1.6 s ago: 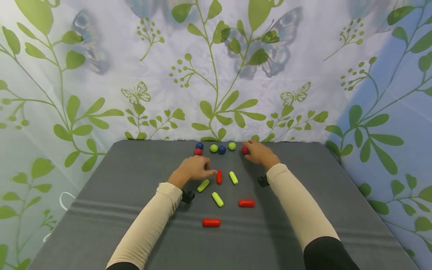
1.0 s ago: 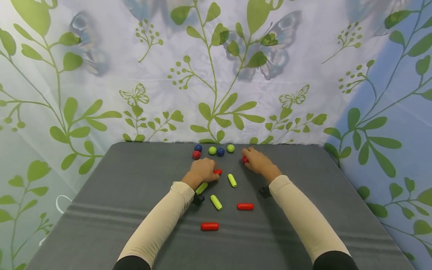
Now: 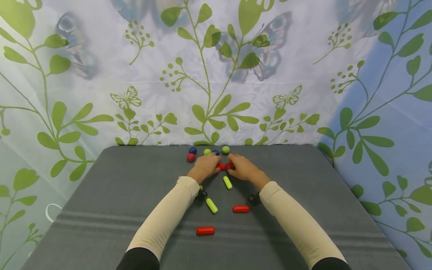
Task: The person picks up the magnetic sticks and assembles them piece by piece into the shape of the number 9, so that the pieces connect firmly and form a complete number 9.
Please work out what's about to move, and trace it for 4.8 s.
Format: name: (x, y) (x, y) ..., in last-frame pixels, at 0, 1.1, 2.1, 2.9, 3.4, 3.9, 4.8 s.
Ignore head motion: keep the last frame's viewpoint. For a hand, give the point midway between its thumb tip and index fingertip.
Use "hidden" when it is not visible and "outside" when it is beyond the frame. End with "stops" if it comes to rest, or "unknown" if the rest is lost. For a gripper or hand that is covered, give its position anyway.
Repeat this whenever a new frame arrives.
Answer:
red magnetic stick: (222, 167) (217, 168) (217, 166) (216, 167) stops
red magnetic ball: (191, 157) (193, 159) (206, 167) stops
lime green magnetic stick: (200, 187) (200, 187) (200, 187) (200, 187) (197, 193) (200, 189) (207, 178)
left hand: (222, 168) (197, 161) (211, 167) (204, 170) (200, 195) (201, 192) (210, 179)
right hand: (232, 169) (224, 170) (223, 168) (220, 166) (214, 166) stops

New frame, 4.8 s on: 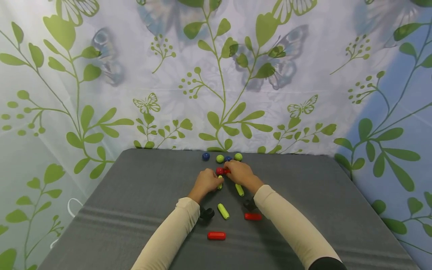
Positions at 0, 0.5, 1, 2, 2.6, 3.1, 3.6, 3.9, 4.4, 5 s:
lime green magnetic ball: (238, 157) (238, 157) (238, 157) (237, 157) (249, 165) (273, 183) (256, 204) (237, 206) (223, 194) (222, 191)
right hand: (229, 173) (229, 174) (229, 174) (240, 156) (252, 166) (276, 186) (258, 208) (238, 211) (225, 197) (224, 194)

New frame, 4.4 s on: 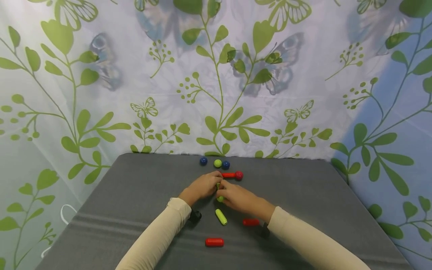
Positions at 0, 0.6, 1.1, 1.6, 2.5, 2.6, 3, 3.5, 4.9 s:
lime green magnetic stick: hidden hidden hidden (237, 194) (246, 197) (249, 197) (244, 197) (229, 196) (228, 194)
left hand: (222, 185) (224, 187) (222, 186) (223, 192) (224, 197) stops
right hand: (223, 201) (221, 198) (221, 196) (241, 199) (252, 202) (256, 202) (250, 202) (237, 201) (235, 199)

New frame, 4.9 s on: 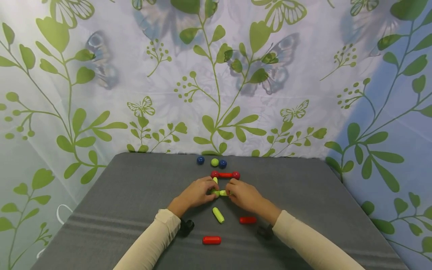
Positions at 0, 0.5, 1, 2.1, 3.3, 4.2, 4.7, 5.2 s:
red magnetic stick: (248, 220) (248, 220) (248, 220) (255, 213) (240, 183) stops
left hand: (221, 195) (221, 195) (223, 191) (226, 178) stops
right hand: (233, 198) (242, 217) (250, 224) (257, 216) (242, 183) stops

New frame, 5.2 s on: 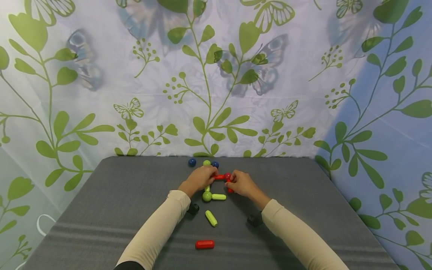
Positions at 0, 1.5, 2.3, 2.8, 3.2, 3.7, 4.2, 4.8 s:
blue magnetic ball: (215, 165) (215, 165) (213, 165) (213, 167) (218, 166) (233, 168) (246, 189) (232, 198)
left hand: (219, 178) (219, 178) (225, 199) stops
right hand: (231, 184) (234, 177) (216, 166) (216, 168) (219, 167) (234, 170) (248, 190) (233, 200)

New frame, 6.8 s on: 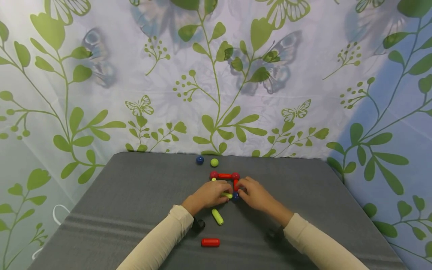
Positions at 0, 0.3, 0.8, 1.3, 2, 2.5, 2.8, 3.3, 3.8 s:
right hand: (240, 191) (241, 187) (240, 188) (239, 188) (239, 188) (240, 188) (239, 188) (243, 188) (229, 211)

